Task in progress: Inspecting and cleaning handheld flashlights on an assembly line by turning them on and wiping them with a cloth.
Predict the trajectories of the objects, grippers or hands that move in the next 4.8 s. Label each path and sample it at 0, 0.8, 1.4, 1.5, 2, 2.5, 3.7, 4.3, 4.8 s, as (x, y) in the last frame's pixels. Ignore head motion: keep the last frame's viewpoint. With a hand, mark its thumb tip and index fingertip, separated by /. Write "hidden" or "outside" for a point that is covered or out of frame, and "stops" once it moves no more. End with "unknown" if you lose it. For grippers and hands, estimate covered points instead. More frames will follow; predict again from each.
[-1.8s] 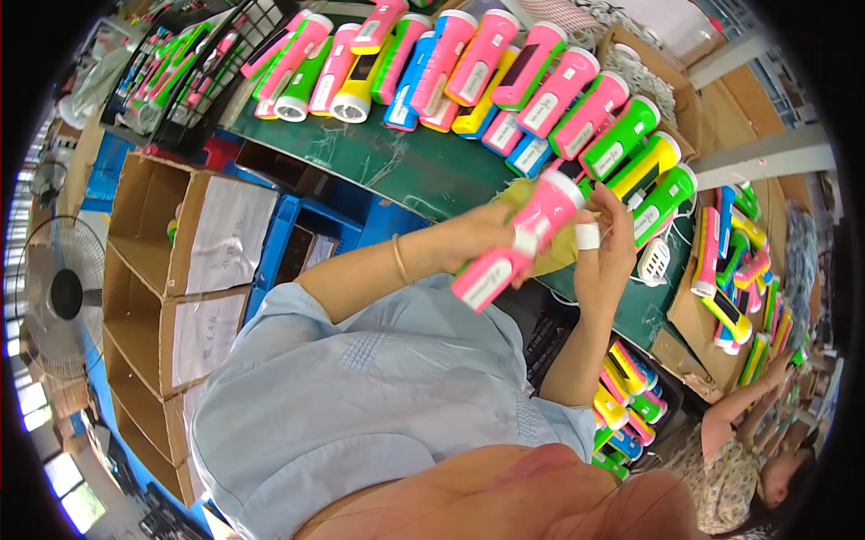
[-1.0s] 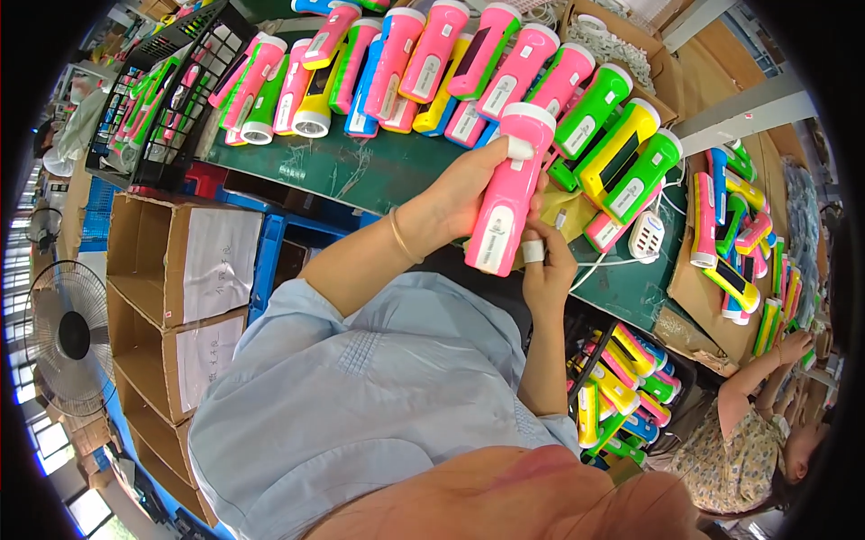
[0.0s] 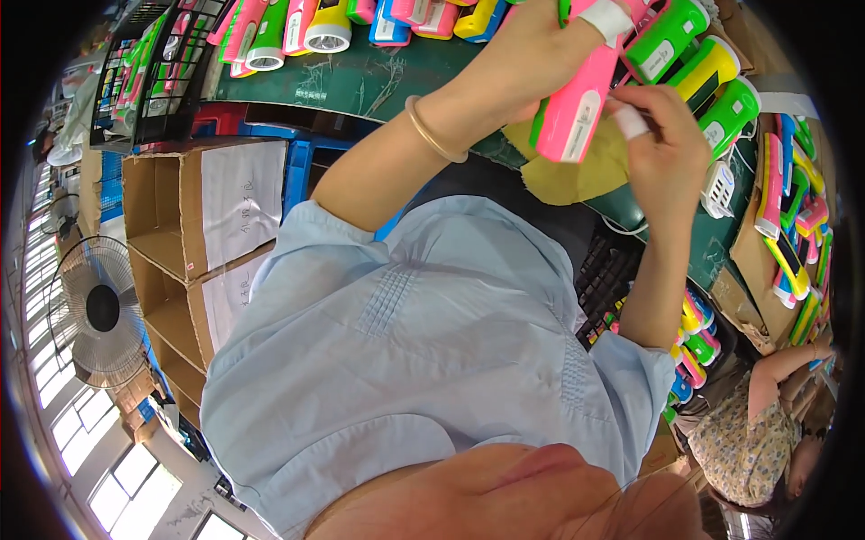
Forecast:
pink flashlight with green back: (581, 78) (539, 73) (573, 82) (572, 76) (575, 102) (572, 106) (595, 74) (819, 247) (819, 198)
white USB charging cable: (622, 229) (645, 190) (658, 197) (654, 195) (611, 222) (617, 227) (675, 198) (637, 265) (640, 234)
left hand: (619, 4)/(627, 2) outside/(576, 16) (557, 23)/(602, 57) (573, 33)/(596, 51) (608, 115)/(600, 40) (604, 138)/(586, 69) (549, 4)/(600, 9) outside unknown
right hand: (628, 104)/(632, 95) (532, 227)/(523, 194) (553, 138)/(569, 137) (572, 141)/(573, 134) (634, 156)/(620, 156) (613, 127)/(611, 142) (572, 126)/(619, 106) (811, 240)/(808, 264) (802, 220)/(810, 193)

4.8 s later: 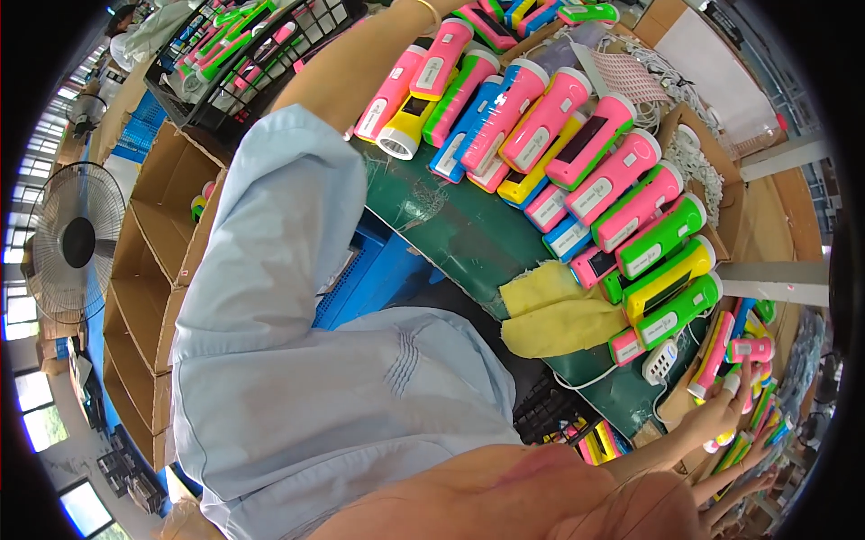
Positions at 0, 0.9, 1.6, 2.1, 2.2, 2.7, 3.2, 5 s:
blue flashlight with pink back: hidden (534, 312) (589, 263) (584, 273) (578, 268) (583, 232) (603, 293) (621, 303)
white USB charging cable: (581, 385) (562, 382) (566, 379) (564, 388) (564, 388) (624, 370) (604, 356) (630, 373)
left hand: outside (565, 316)/(565, 313) (612, 264)/(614, 250) (619, 230)/(627, 245) (616, 233)/(615, 238) (598, 172)/(629, 207) (636, 316)/(648, 280) (753, 137)/(746, 82)
right hand: (733, 383)/(747, 360) (602, 297)/(614, 280) (627, 323)/(629, 303) (597, 305)/(605, 297) (600, 306)/(602, 294) (540, 358)/(562, 354) (555, 316)/(569, 298) (609, 332)/(598, 316)

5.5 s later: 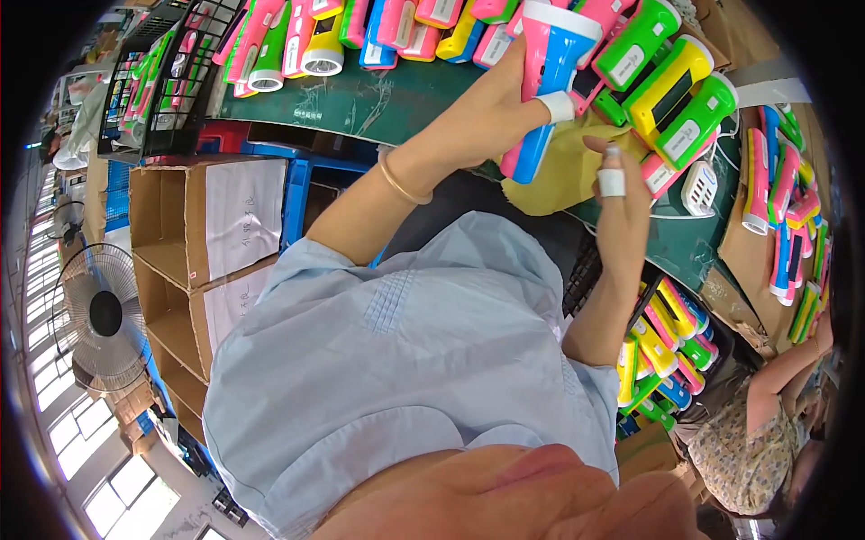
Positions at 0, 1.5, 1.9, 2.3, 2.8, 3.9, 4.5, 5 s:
blue flashlight with pink back: (547, 92) (538, 92) (543, 96) (802, 212) (786, 243) (796, 288) stops
green flashlight with pink back: hidden hidden hidden hidden hidden (591, 167) (533, 135) (541, 143)
white USB charging cable: (665, 217) (645, 198) (645, 200) (627, 239) (631, 257) (607, 239) (656, 202) (656, 209)
left hand: (581, 106)/(577, 77) (531, 73)/(557, 53) (466, 17)/(554, 29) outside outside (507, 133)/(558, 110) (567, 92)/(581, 96) (570, 95)/(589, 111)
right hand: (612, 154)/(591, 149) (526, 149)/(574, 124) (540, 153)/(587, 135) (791, 232)/(785, 230) (810, 220)/(821, 232) (652, 145)/(653, 127) (607, 184)/(624, 151) (604, 183)/(600, 161)

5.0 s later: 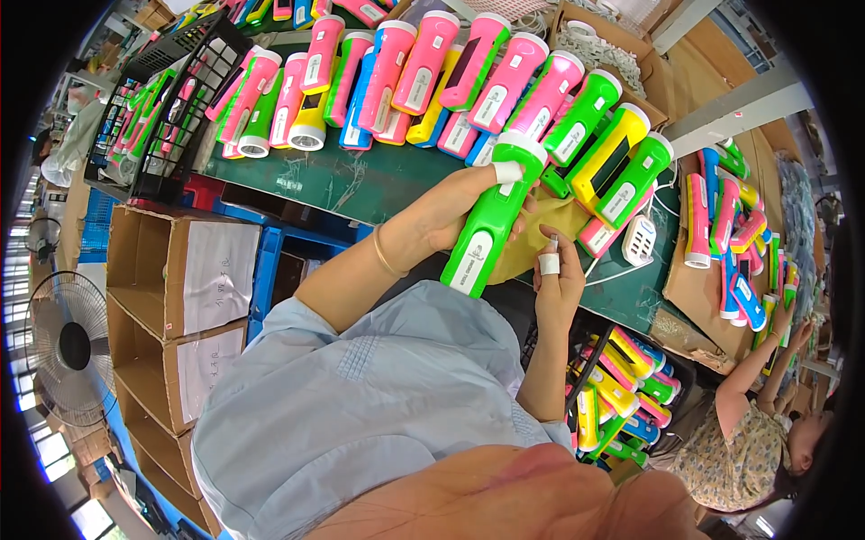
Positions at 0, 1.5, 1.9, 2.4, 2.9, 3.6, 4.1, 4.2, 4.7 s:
green flashlight with pink back: (493, 216) (461, 164) (475, 167) (500, 190) (501, 188) (720, 202) stops
pink flashlight with green back: hidden hidden hidden hidden hidden hidden (391, 16) (360, 14) outside
white USB charging cable: (599, 262) (569, 241) (603, 260) (541, 285) (539, 289) (564, 291) (559, 291) (554, 286) (552, 291)
left hand: (518, 173)/(534, 185) (403, 99)/(494, 105) (494, 152)/(494, 129) (521, 214)/(507, 139) (515, 209)/(497, 140) (271, 46)/(268, 40) (377, 4)/(366, 10) (385, 7)/(380, 8) (393, 6)/outside
right hand: (550, 246)/(546, 227) (452, 234)/(477, 195) (536, 216)/(522, 217) (532, 197)/(522, 201) (525, 194)/(529, 205) (656, 223)/(643, 206) (597, 218)/(591, 194) (592, 213)/(585, 190) (575, 188)/(584, 162)

